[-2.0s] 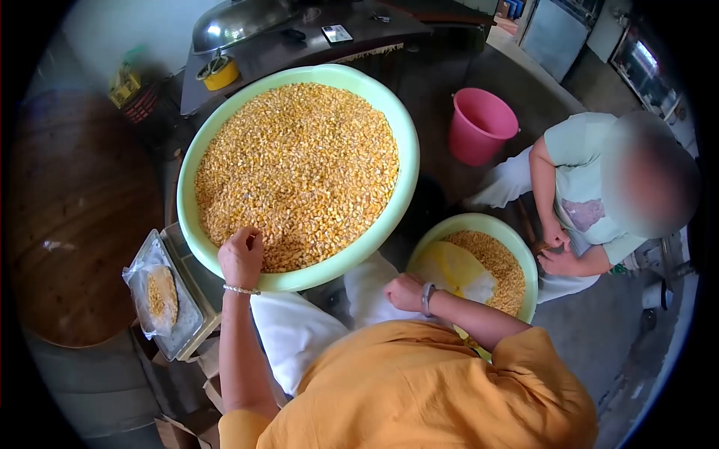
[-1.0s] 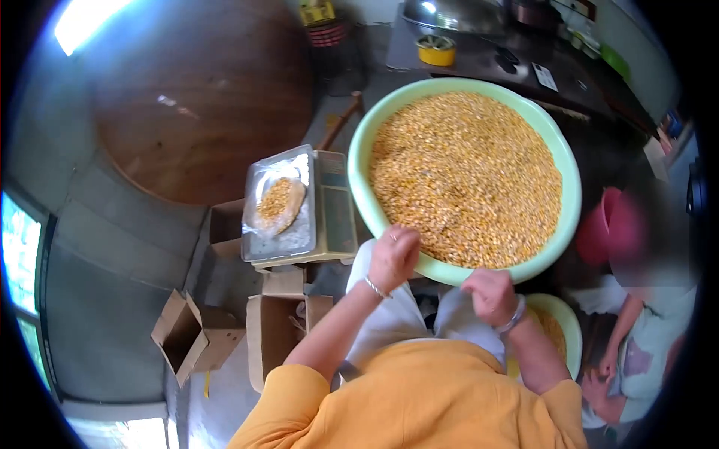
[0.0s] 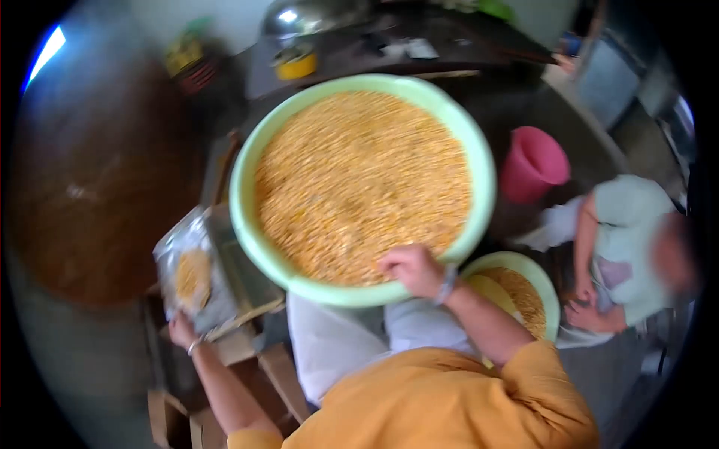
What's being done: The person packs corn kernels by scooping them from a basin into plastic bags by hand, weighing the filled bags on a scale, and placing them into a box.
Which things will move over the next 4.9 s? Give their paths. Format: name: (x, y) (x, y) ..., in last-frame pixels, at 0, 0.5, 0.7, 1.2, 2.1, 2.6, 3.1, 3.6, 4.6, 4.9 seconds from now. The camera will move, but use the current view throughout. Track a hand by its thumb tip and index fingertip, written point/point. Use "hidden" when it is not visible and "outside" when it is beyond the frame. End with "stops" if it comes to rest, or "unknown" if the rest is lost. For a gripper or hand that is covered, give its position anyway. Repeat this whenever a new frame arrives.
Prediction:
small clear plastic bag of corn kernels: (190, 277) (190, 277) (190, 277) (187, 277) (175, 273) (233, 232) (379, 247) (357, 237) (370, 238) (371, 239)
left hand: (178, 306)/(179, 307) (168, 264)/(171, 268) (165, 247)/(172, 255) (148, 254)/(150, 258) (132, 243)/(134, 251) (178, 189)/(182, 194) (372, 201)/(371, 204) (323, 208)/(330, 206) (340, 252)/(342, 223) (353, 214)/(353, 193)
right hand: (395, 266)/(387, 270) (400, 260)/(388, 269) (398, 260)/(387, 269) (397, 262)/(386, 268) (396, 260)/(385, 267) (413, 237)/(404, 237) (369, 234)/(362, 198) (396, 180)/(389, 188) (363, 206)/(351, 219) (367, 204)/(360, 224)

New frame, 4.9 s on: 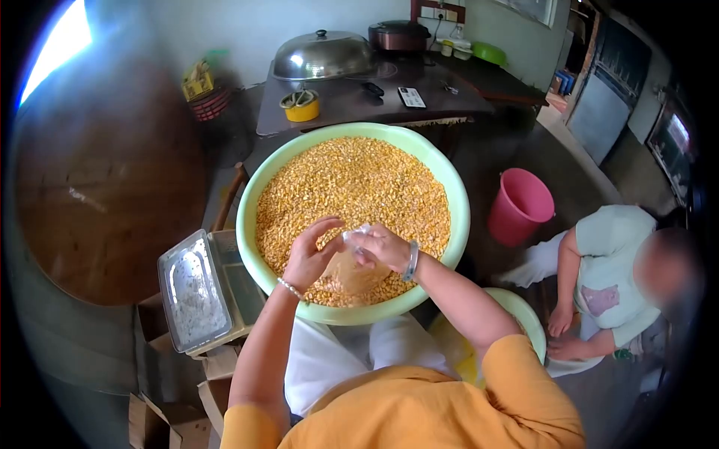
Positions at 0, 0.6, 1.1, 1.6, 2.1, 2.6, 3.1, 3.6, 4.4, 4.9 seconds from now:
left hand: (339, 242)/(340, 225) (343, 233)/(339, 216) (346, 237)/(331, 215) (340, 243)/(344, 242) (349, 246)/(353, 236) (331, 234)/(329, 233) (340, 225)/(340, 224) (316, 242)/(314, 241) (361, 248)/(360, 245) (331, 244)/(331, 242)
right hand: (350, 234)/(344, 250) (358, 223)/(349, 246) (364, 227)/(354, 233) (359, 241)/(354, 245) (351, 238)/(350, 236) (354, 235)/(351, 233) (364, 226)/(356, 228) (358, 235)/(350, 234) (367, 221)/(360, 218) (362, 237)/(359, 238)

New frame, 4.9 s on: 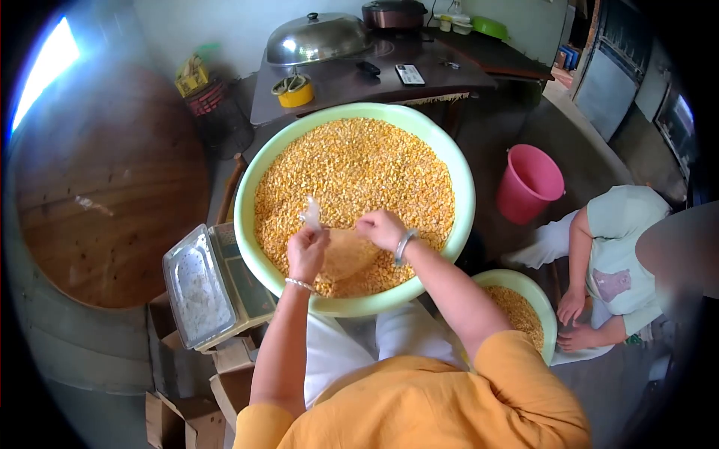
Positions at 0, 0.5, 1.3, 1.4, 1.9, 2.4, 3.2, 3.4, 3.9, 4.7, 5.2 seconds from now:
small clear plastic bag of corn kernels: (344, 251) (335, 247) (301, 241) (284, 249) (219, 336) (252, 369) (260, 374) (259, 381) (251, 413) (266, 384) hidden
left hand: (327, 233)/(328, 231) (325, 224)/(326, 224) (287, 207)/(290, 210) (260, 218)/(264, 219) (188, 330)/(193, 325) (230, 370)/(231, 364) (237, 377)/(236, 369) (236, 383)/(235, 376) (238, 412)/(236, 408) (264, 385)/(267, 384) (265, 384)/(265, 383)
right hand: (361, 224)/(358, 225) (354, 224)/(358, 237) (364, 224)/(366, 230) (364, 236)/(364, 239) (360, 247)/(363, 251) (367, 281)/(364, 279) (366, 270)/(364, 271) (366, 267)/(364, 268) (369, 264)/(366, 268) (370, 265)/(368, 268) (363, 269)/(363, 271)

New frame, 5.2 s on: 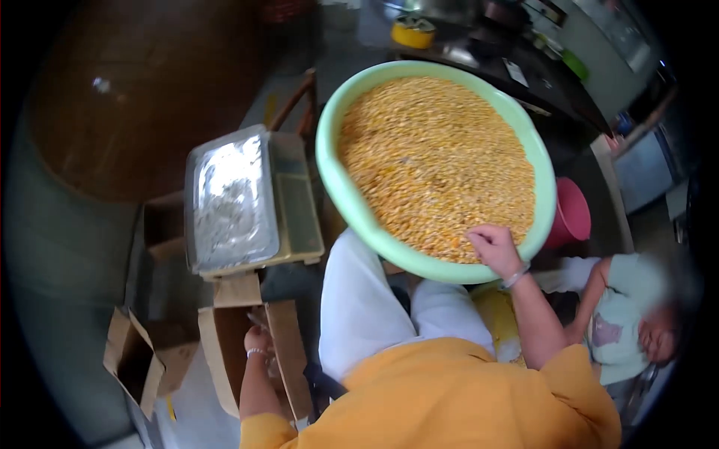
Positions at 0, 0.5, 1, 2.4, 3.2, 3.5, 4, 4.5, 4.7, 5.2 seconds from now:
clear plastic bag: hidden hidden hidden (497, 329) (500, 328) (536, 298) (564, 285) (549, 278) stops
left hand: (264, 330)/(262, 328) (414, 255)/(422, 249) (497, 251)/(493, 238) (487, 243)/(486, 238) (488, 241)/(488, 236) (487, 241)/(486, 235) (539, 314)/(547, 275) (537, 262)/(535, 274) (540, 270)/(535, 278) (536, 255)/(536, 245)
right hand: (470, 236)/(467, 237) (504, 247)/(499, 250) (527, 342)/(527, 339) (512, 330)/(510, 325) (502, 301)/(499, 303) (556, 290)/(551, 292) (585, 279)/(580, 283) (579, 288)/(572, 280) (555, 296)/(550, 282) (553, 291)/(548, 288)

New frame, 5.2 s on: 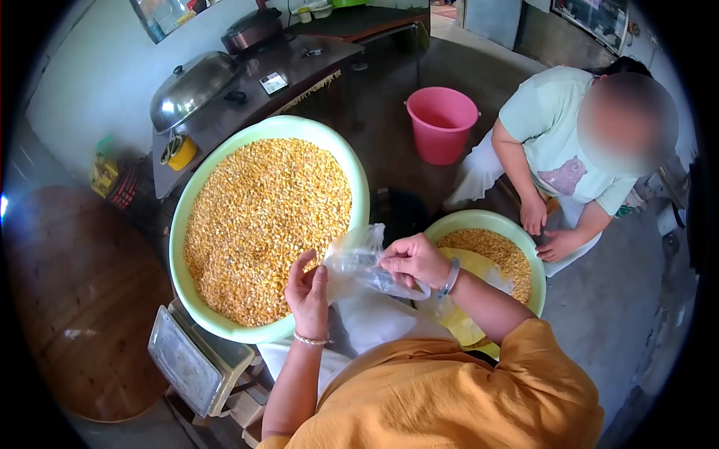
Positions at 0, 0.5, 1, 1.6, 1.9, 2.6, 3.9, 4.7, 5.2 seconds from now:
clear plastic bag: (365, 265) (354, 251) (334, 274) (342, 303) (351, 277) (350, 252) (269, 264) (258, 263) (264, 269)
left hand: (321, 266)/(317, 255) (367, 287)/(362, 277) (284, 270)/(288, 272) (323, 282)/(319, 276) (305, 280)/(308, 273) (317, 255)/(311, 252) (231, 276)/(219, 269) (279, 285)/(263, 267) (245, 291)/(230, 283)
right hand: (386, 265)/(381, 266) (356, 275)/(366, 273) (382, 271)/(396, 274) (346, 271)/(328, 261) (366, 255)/(356, 251) (397, 221)/(390, 202) (295, 277)/(306, 269) (276, 269)/(271, 262) (285, 276)/(271, 260)

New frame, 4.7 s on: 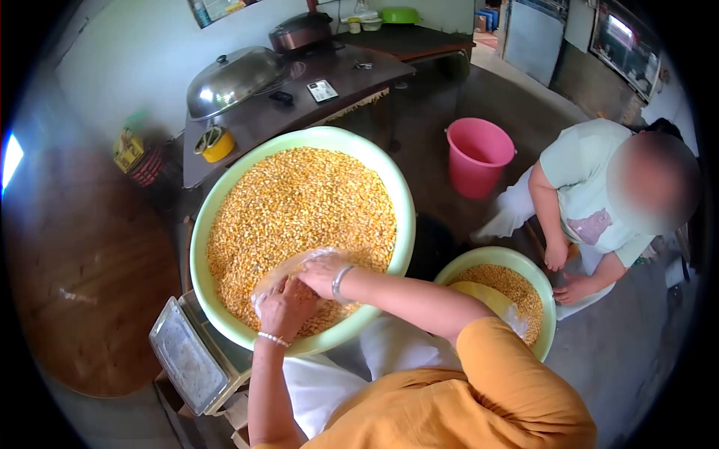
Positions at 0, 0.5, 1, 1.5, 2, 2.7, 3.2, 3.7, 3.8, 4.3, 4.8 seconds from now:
clear plastic bag: (292, 276) (295, 283) (297, 285) (300, 284) (297, 284) (272, 295) (285, 279) (288, 280) (287, 280) (288, 273) (274, 274)
left hand: (311, 302)/(296, 281) (273, 302)/(258, 291) (272, 301)/(258, 292) (264, 301)/(259, 298) (266, 299)/(259, 298) (260, 304)/(250, 291) (265, 304)/(248, 284) (263, 295)/(250, 285) (263, 293)/(250, 286) (267, 298)/(251, 281) (273, 302)/(261, 287)
right hand: (310, 285)/(304, 277) (317, 293)/(303, 275) (318, 285)/(309, 276) (476, 192)/(500, 171) (505, 201)/(524, 182) (268, 289)/(259, 286) (322, 237)/(323, 224) (297, 199)/(299, 207) (267, 225)/(270, 230) (280, 277)/(280, 277) (335, 235)/(340, 229)

